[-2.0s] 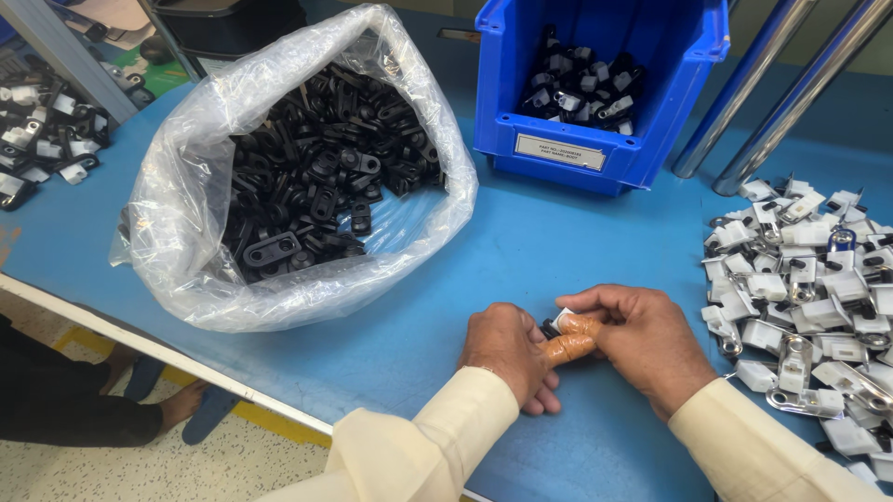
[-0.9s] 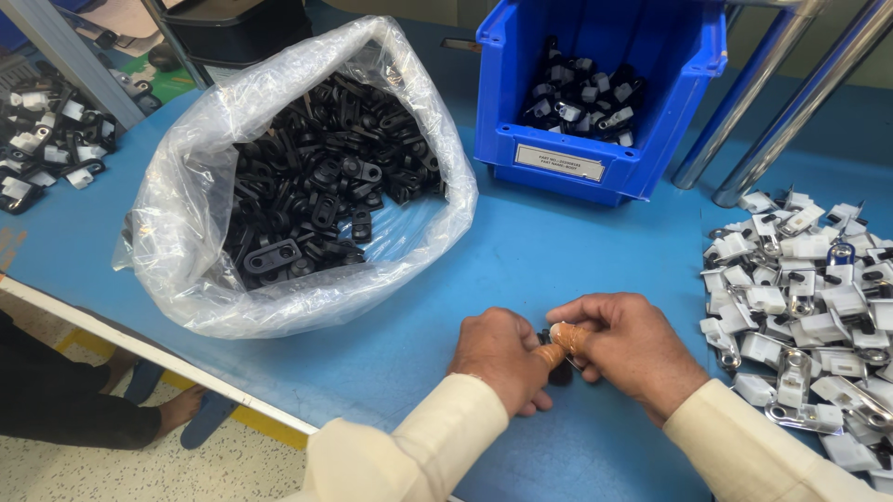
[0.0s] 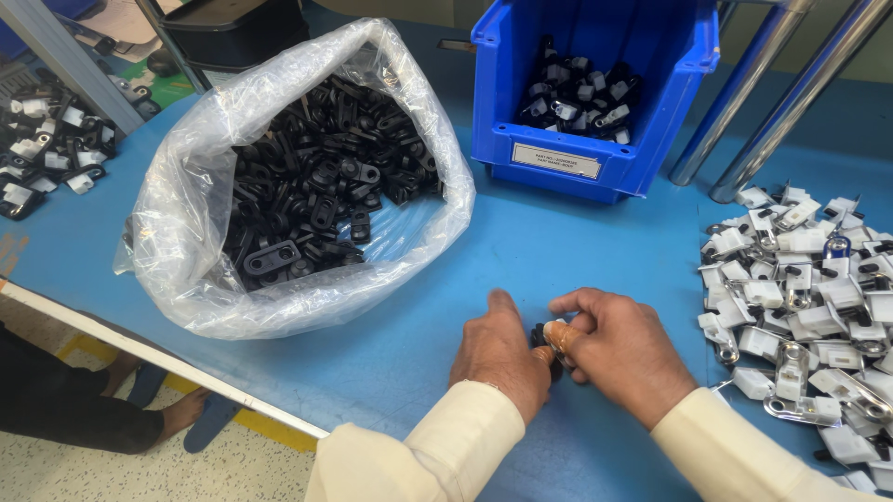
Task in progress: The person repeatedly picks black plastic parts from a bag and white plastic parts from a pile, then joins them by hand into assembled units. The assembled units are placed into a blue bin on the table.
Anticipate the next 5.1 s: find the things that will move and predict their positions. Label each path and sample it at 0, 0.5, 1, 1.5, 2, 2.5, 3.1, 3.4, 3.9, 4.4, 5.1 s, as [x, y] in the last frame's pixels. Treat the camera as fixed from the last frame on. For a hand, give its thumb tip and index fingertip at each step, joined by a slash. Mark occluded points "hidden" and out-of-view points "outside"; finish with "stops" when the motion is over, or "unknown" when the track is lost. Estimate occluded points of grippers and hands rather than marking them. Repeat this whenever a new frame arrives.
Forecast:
black oval plastic part: [546, 351] [545, 351] [544, 340] [530, 358] [537, 368] [549, 373] [565, 366] [563, 361] [558, 369] [554, 382] [544, 394]
white plastic part with metal tab: [554, 336] [558, 345] [554, 337] [537, 354] [540, 362] [551, 367] [566, 361] [562, 358] [557, 366] [558, 378] [548, 393]
left hand: [545, 354]/[515, 340] [552, 373]/[546, 344] [565, 363]/[534, 347] [537, 378]/[532, 331] [549, 385]/[540, 344] [556, 390]/[550, 348] [572, 388]/[563, 345] [571, 386]/[566, 345] [561, 391]/[553, 352] [561, 406]/[538, 360] [560, 417]/[532, 422]
right hand: [550, 329]/[554, 316] [558, 330]/[556, 342] [557, 328]/[558, 337] [559, 338]/[557, 363] [563, 342]/[560, 367] [574, 349]/[568, 369] [595, 351]/[585, 369] [586, 361]/[572, 380] [605, 361]/[577, 381] [587, 385]/[575, 399] [567, 408]/[562, 399]

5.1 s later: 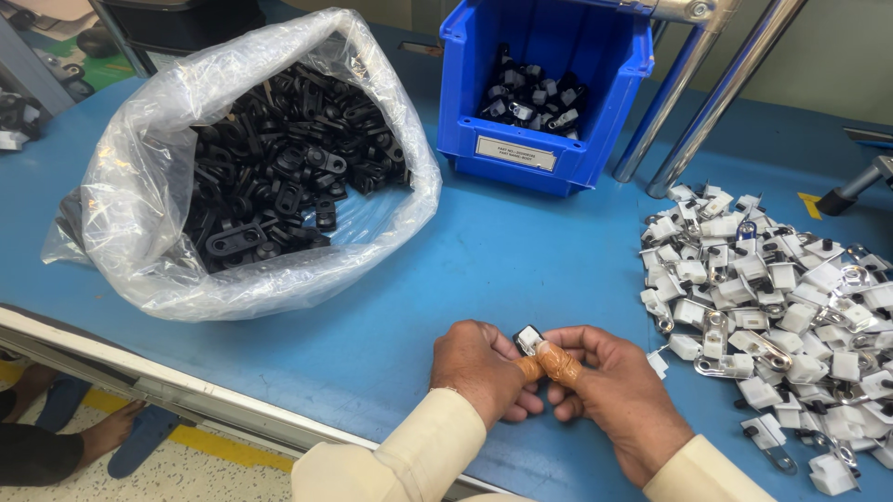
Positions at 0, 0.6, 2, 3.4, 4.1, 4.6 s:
black oval plastic part: [527, 343] [544, 354] [558, 344] [561, 324] [562, 326] [545, 334]
white plastic part with metal tab: [530, 342] [544, 356] [557, 342] [560, 322] [555, 332] [548, 342]
left hand: [543, 359]/[518, 366] [536, 342]/[529, 345] [558, 343]/[559, 347] [564, 328]/[570, 334] [558, 342]/[553, 320] [563, 353]/[543, 322]
right hand: [548, 353]/[542, 349] [556, 340]/[552, 337] [584, 320]/[565, 345] [577, 316]/[571, 330] [589, 304]/[574, 330] [564, 327]/[563, 329]

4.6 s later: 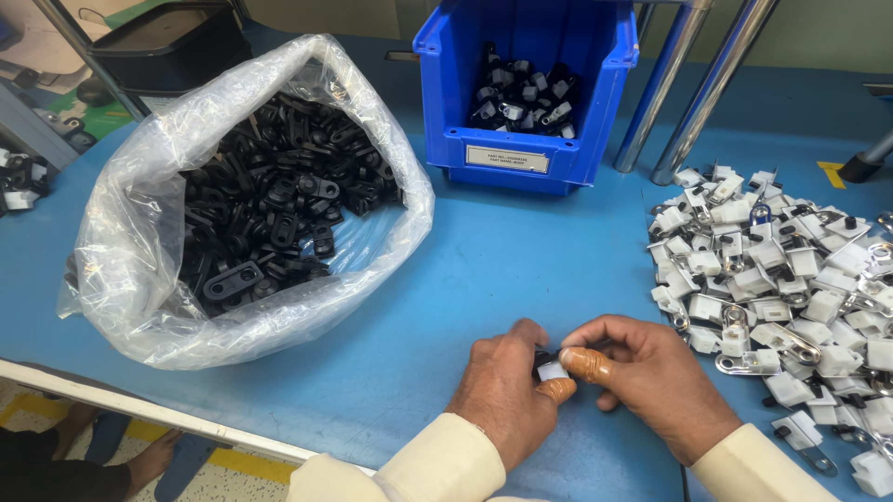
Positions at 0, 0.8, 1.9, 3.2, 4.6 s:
black oval plastic part: [548, 361] [559, 365] [548, 369] [568, 369] [560, 370]
left hand: [568, 384]/[545, 349] [572, 387]/[556, 364] [572, 392]/[546, 385] [580, 390]/[548, 370] [581, 396]/[546, 379]
right hand: [569, 351]/[569, 351] [567, 326]/[570, 353] [553, 368]/[557, 352] [583, 350]/[572, 351] [583, 332]/[573, 362]

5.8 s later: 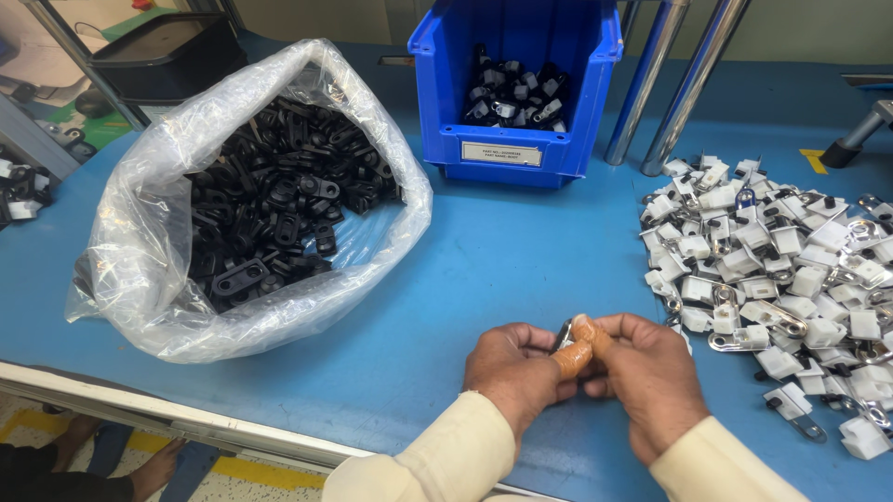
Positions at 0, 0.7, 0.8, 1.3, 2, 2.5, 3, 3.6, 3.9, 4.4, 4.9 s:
black oval plastic part: [565, 337] [565, 331] [567, 333] [572, 355] [568, 352] [532, 356] hidden hidden hidden hidden hidden
white plastic part with metal tab: [569, 336] [567, 330] [567, 331] [570, 359] [568, 349] [534, 350] hidden hidden hidden hidden hidden
black oval plastic part: [325, 240] [325, 240] [325, 240] [325, 240] [325, 240] [325, 240] [325, 240] [380, 253] [410, 260] [464, 274] [506, 340]
white plastic part with metal tab: [681, 337] [681, 337] [681, 337] [681, 337] [681, 337] [681, 337] [681, 337] [681, 337] [677, 357] [643, 342] [628, 312]
left hand: [583, 343]/[566, 348] [577, 338]/[564, 346] [573, 339]/[561, 344] [568, 335]/[567, 356] [563, 372]/[548, 338] [521, 363]/[516, 340] [351, 273]/[357, 265] [331, 241]/[316, 213] [328, 240]/[312, 222] [451, 260]/[452, 269] [498, 325]/[500, 321]
right hand: [585, 327]/[579, 341] [586, 328]/[573, 344] [592, 324]/[572, 343] [588, 341]/[576, 335] [600, 336]/[583, 336] [560, 345]/[549, 341] [511, 182]/[509, 178] [643, 356]/[643, 327] [668, 365]/[679, 340] [612, 354]/[609, 322] [614, 325]/[612, 291]

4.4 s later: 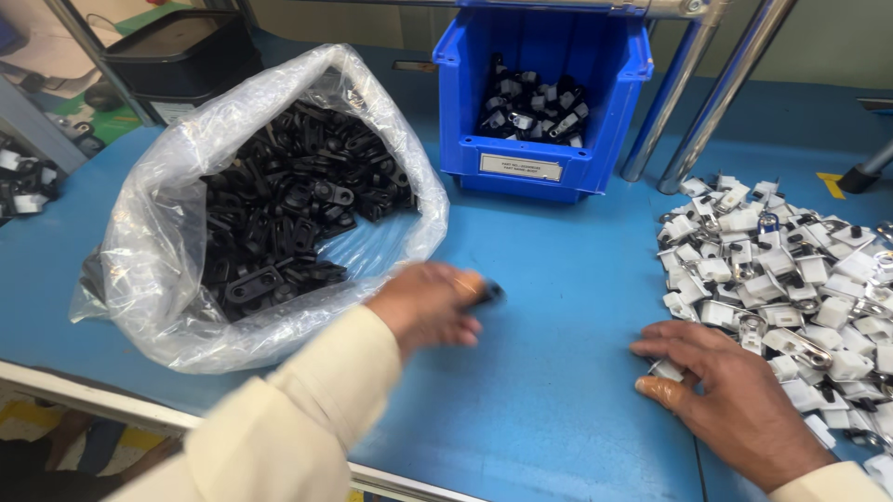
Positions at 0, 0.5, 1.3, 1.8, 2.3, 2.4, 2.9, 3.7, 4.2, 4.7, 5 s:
black oval plastic part: [484, 293] [530, 366] [530, 366] [582, 347] [596, 348] [594, 348] [582, 334] [584, 324] [601, 333] stops
white plastic part with metal tab: [667, 371] [653, 339] [641, 329] [623, 325] [608, 332] [605, 333] [595, 334] [592, 318] [592, 310] [590, 308] [592, 317]
left hand: [478, 282]/[476, 290] [527, 354]/[528, 349] [519, 352]/[505, 353] [570, 331]/[555, 329] [584, 334]/[559, 336] [583, 335]/[556, 341] [568, 332]/[575, 344] [592, 344]/[576, 347] [602, 321]/[589, 334] [591, 316]/[584, 331] [596, 322]/[578, 312]
right hand: [643, 388]/[638, 352] [647, 359]/[644, 321] [629, 334]/[643, 310] [624, 336]/[627, 313] [612, 339]/[618, 318] [612, 340]/[618, 318] [600, 343]/[608, 320] [601, 323]/[598, 301] [603, 307]/[595, 303] [604, 307]/[596, 290] [597, 302]/[600, 311]

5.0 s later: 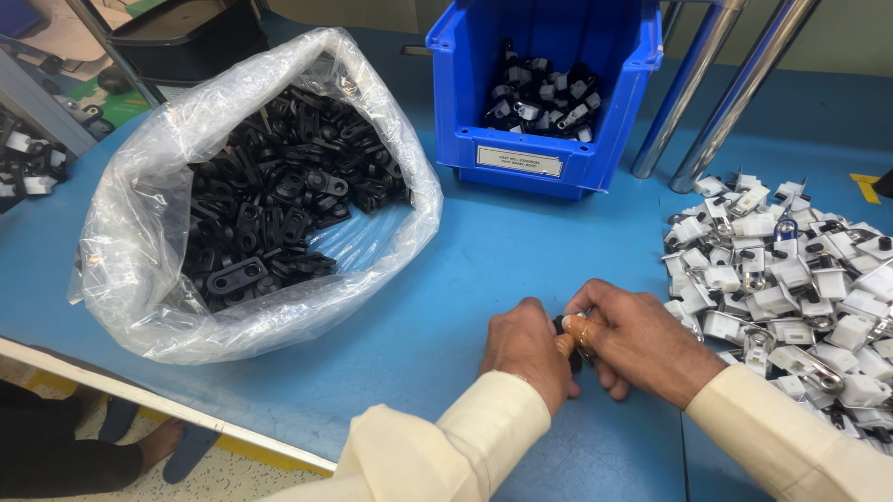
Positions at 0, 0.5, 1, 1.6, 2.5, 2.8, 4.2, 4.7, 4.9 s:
black oval plastic part: [569, 349] [560, 339] [558, 346] [569, 358] [576, 354] [570, 366] [581, 403] [587, 382] [589, 378]
white plastic part with metal tab: [573, 328] [570, 332] [563, 339] [567, 350] [578, 353] [563, 364] [591, 407] [591, 379] [593, 379]
left hand: [564, 340]/[548, 327] [581, 355]/[569, 332] [570, 365]/[559, 323] [581, 375]/[567, 337] [584, 379]/[569, 341] [578, 389]/[551, 352] [585, 420]/[581, 406] [581, 395]/[583, 397] [584, 388]/[585, 395]
right hand: [568, 317]/[574, 326] [571, 319]/[577, 333] [586, 330]/[578, 347] [592, 344]/[584, 353] [612, 375]/[601, 371] [601, 387]/[589, 386] [618, 373]/[600, 388] [617, 381]/[607, 399] [624, 384]/[608, 393]

